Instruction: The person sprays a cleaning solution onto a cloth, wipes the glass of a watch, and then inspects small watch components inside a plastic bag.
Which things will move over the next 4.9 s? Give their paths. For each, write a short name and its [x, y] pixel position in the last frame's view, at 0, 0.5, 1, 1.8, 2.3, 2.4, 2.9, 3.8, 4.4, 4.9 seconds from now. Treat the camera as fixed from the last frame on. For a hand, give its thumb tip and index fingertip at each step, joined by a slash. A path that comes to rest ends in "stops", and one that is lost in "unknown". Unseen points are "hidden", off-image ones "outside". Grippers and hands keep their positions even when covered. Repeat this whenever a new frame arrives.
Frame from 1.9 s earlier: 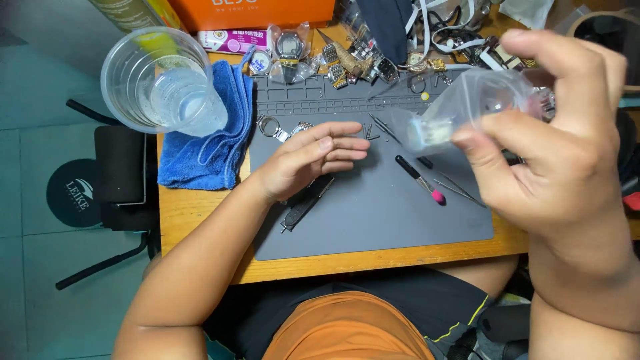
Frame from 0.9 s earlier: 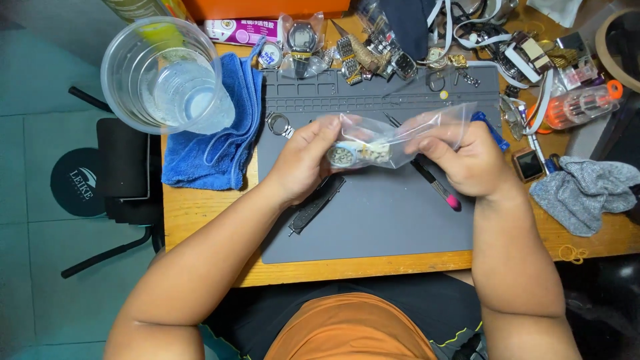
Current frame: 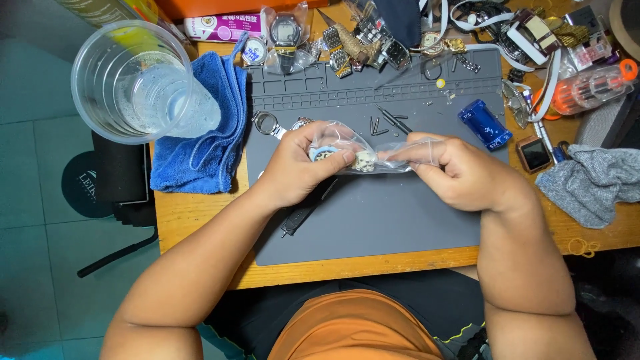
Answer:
clear plastic bag with a blue and white watch: [375, 153] [376, 126] [378, 116] [387, 134] [387, 134] [386, 134] [379, 120] [374, 111] [380, 134] [379, 140]
left hand: [352, 156]/[351, 139] [331, 130]/[329, 117] [339, 131]/[338, 119] [346, 150]/[341, 136] [346, 148]/[342, 137] [346, 150]/[341, 138] [340, 138]/[335, 130] [335, 131]/[330, 125] [350, 150]/[345, 138] [338, 142]/[335, 133]
right hand: [415, 163]/[378, 160] [429, 109]/[427, 116] [441, 103]/[433, 95] [458, 103]/[445, 105] [460, 94]/[450, 106] [454, 93]/[443, 110] [448, 98]/[442, 121] [430, 116]/[420, 121] [439, 102]/[427, 114] [418, 124]/[410, 123]

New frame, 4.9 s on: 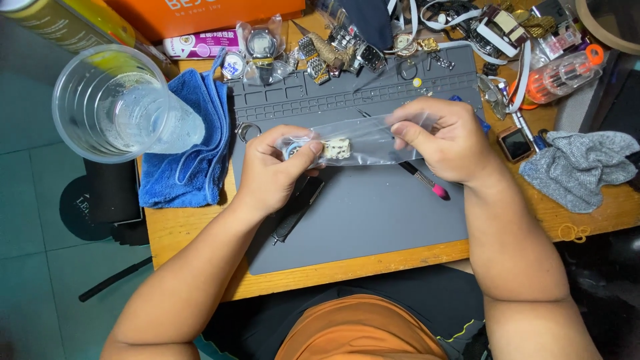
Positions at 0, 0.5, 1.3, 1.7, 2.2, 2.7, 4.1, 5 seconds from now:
clear plastic bag with a blue and white watch: [358, 141] [361, 136] [357, 117] [361, 117] [364, 121] [366, 137] [374, 136] [395, 179]
left hand: [319, 146]/[316, 137] [312, 146]/[318, 135] [305, 143]/[308, 126] [315, 151]/[309, 117] [314, 152]/[310, 128] [323, 162]/[316, 136] [319, 163]/[315, 157] [361, 223]/[372, 209]
right hand: [395, 122]/[387, 122] [419, 115]/[415, 130] [414, 122]/[409, 91] [407, 138]/[412, 88] [412, 145]/[417, 86] [406, 143]/[394, 121] [432, 108]/[424, 116] [427, 134]/[412, 135]

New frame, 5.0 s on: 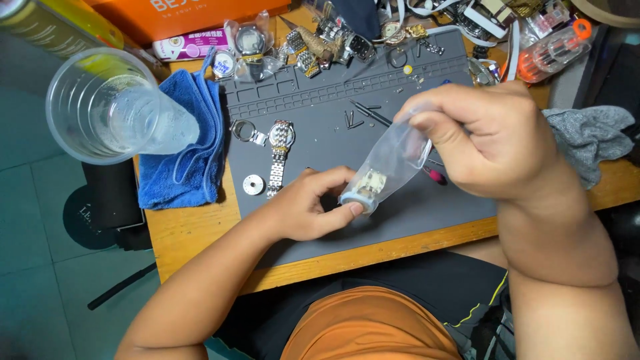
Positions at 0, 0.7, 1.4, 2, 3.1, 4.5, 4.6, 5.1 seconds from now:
clear plastic bag with a blue and white watch: [388, 162] [373, 149] [370, 127] [379, 130] [383, 139] [369, 174] [375, 176] [372, 169]
left hand: [358, 209]/[368, 195] [354, 193]/[353, 189] [357, 195]/[351, 175] [357, 189]/[357, 176] [360, 188]/[361, 171] [383, 178]/[384, 178] [379, 178]/[377, 178] [356, 173]/[351, 173]
right hand: [415, 112]/[400, 116] [397, 103]/[399, 112] [363, 126]/[350, 129] [394, 113]/[365, 117] [423, 91]/[391, 112] [403, 173]/[395, 169] [409, 171]/[401, 168] [413, 174]/[405, 167]

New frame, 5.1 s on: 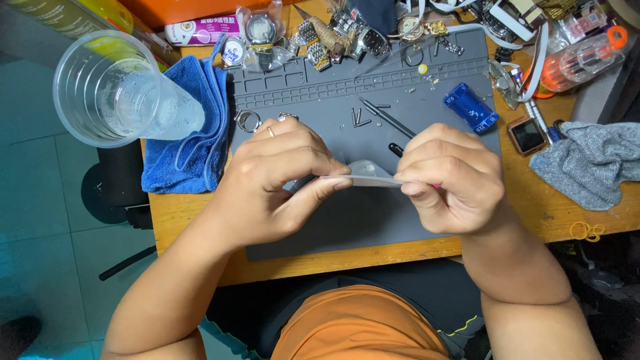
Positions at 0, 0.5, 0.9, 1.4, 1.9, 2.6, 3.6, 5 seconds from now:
clear plastic bag with a blue and white watch: [366, 177] [369, 180] [386, 172] [404, 145] [374, 112] [337, 116] [346, 108] [344, 108]
left hand: [348, 180]/[345, 179] [347, 173]/[352, 174] [375, 172]/[375, 176] [371, 184]/[375, 135] [311, 137]/[301, 121] [290, 124]/[288, 124] [287, 120]/[276, 124] [288, 115]/[283, 98]
right hand: [407, 187]/[402, 177] [396, 186]/[400, 177] [383, 188]/[384, 170] [434, 131]/[413, 140] [444, 93]/[438, 98] [411, 104]/[397, 118] [412, 109]/[398, 85] [407, 110]/[395, 110]

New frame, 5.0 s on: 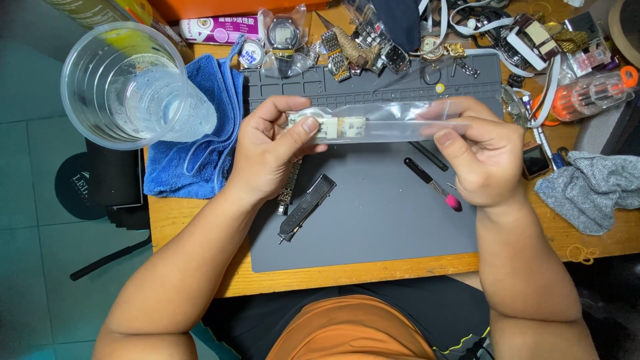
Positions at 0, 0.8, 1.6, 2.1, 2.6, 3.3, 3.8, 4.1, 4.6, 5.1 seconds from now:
clear plastic bag with a blue and white watch: [372, 122] [379, 124] [397, 141] [422, 159] [415, 142] [417, 146] [418, 158] [421, 160] [422, 167] [422, 170]
left hand: [313, 125]/[308, 107] [326, 134]/[326, 119] [352, 177]/[352, 163] [373, 201]/[366, 195] [372, 192]/[370, 189] [374, 195]/[370, 191] [379, 205]/[371, 199] [380, 207]/[372, 203] [380, 204]/[387, 200] [381, 208]/[385, 210]
right hand: [438, 129]/[423, 128] [438, 113]/[438, 127] [444, 118]/[459, 106] [464, 126]/[480, 127] [428, 131]/[410, 140] [395, 143]/[383, 150] [428, 119]/[417, 134] [462, 112]/[428, 133] [459, 121]/[429, 123] [458, 132]/[438, 128]

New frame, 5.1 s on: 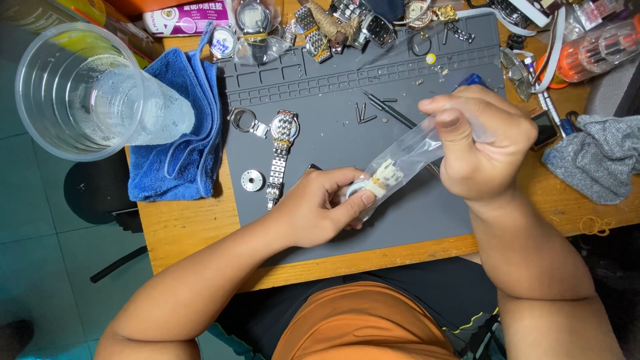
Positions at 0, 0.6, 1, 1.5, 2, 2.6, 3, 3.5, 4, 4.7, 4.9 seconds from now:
clear plastic bag with a blue and white watch: [410, 153] [363, 158] [355, 146] [339, 135] [333, 125] [324, 116] [319, 114] [318, 115] [324, 124] [353, 146] [352, 148]
left hand: [370, 197]/[376, 197] [362, 187]/[367, 174] [345, 161]/[359, 171] [329, 148]/[350, 148] [336, 159]/[349, 136] [329, 141]/[336, 124] [330, 137]/[337, 119] [331, 139]/[334, 125] [332, 156]/[333, 138] [337, 188]/[330, 143] [336, 173]/[333, 157]
right hand: [443, 108]/[424, 105] [337, 191]/[336, 168] [332, 180]/[330, 159] [325, 184]/[325, 149] [344, 178]/[340, 152] [355, 155]/[369, 119] [332, 155]/[337, 156] [333, 159]/[330, 162] [355, 157]/[373, 129] [360, 161]/[372, 157] [363, 168]/[384, 164]

